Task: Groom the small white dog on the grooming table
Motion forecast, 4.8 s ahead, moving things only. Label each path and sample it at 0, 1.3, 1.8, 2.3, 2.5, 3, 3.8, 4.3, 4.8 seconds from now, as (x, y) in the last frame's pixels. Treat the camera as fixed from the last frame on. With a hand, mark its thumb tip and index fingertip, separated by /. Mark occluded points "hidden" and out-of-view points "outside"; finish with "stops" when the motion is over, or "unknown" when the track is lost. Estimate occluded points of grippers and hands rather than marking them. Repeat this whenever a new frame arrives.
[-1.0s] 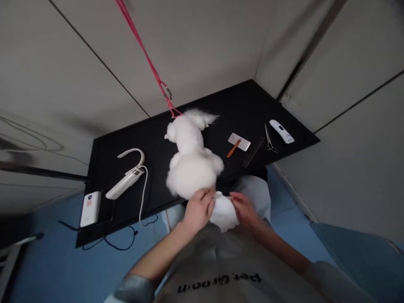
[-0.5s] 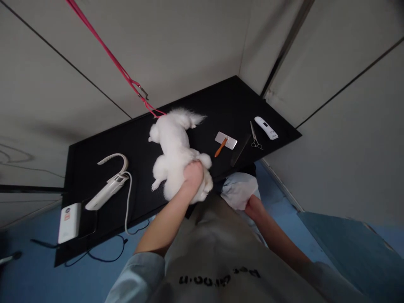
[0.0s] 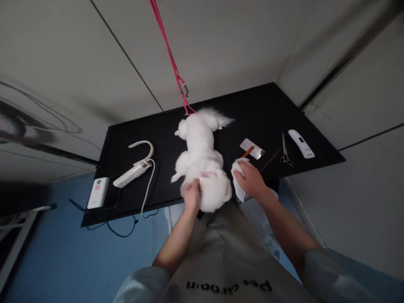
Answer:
white wipe: (239, 178) (213, 198) (213, 198) (232, 195) (218, 191) (207, 214) (203, 210) (240, 190) (200, 194)
left hand: (200, 178)/(199, 181) (191, 180)/(187, 176) (196, 180)/(200, 179) (216, 188)/(208, 176) (214, 192)/(212, 185) (196, 193)/(202, 191) (194, 195)/(198, 187) (202, 187)/(198, 182) (202, 193)/(200, 186)
right hand: (233, 174)/(235, 177) (212, 196)/(208, 197) (214, 194)/(212, 198) (228, 196)/(221, 191) (216, 189)/(211, 183) (198, 206)/(200, 190) (203, 212)/(195, 200) (238, 185)/(241, 193) (195, 191)/(200, 189)

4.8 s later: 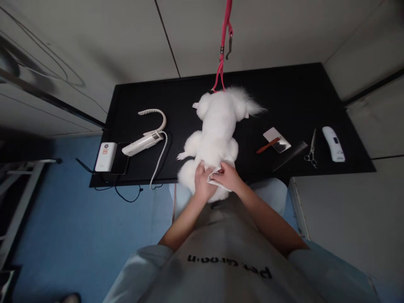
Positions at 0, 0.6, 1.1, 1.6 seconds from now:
white wipe: (216, 179) (219, 176) (223, 174) (224, 177)
left hand: (218, 178)/(216, 171) (219, 178)/(217, 170) (222, 180)/(220, 170) (227, 183)/(222, 171)
right hand: (212, 176)/(217, 174) (220, 181)/(215, 178) (221, 177)/(220, 179) (225, 181)/(221, 178)

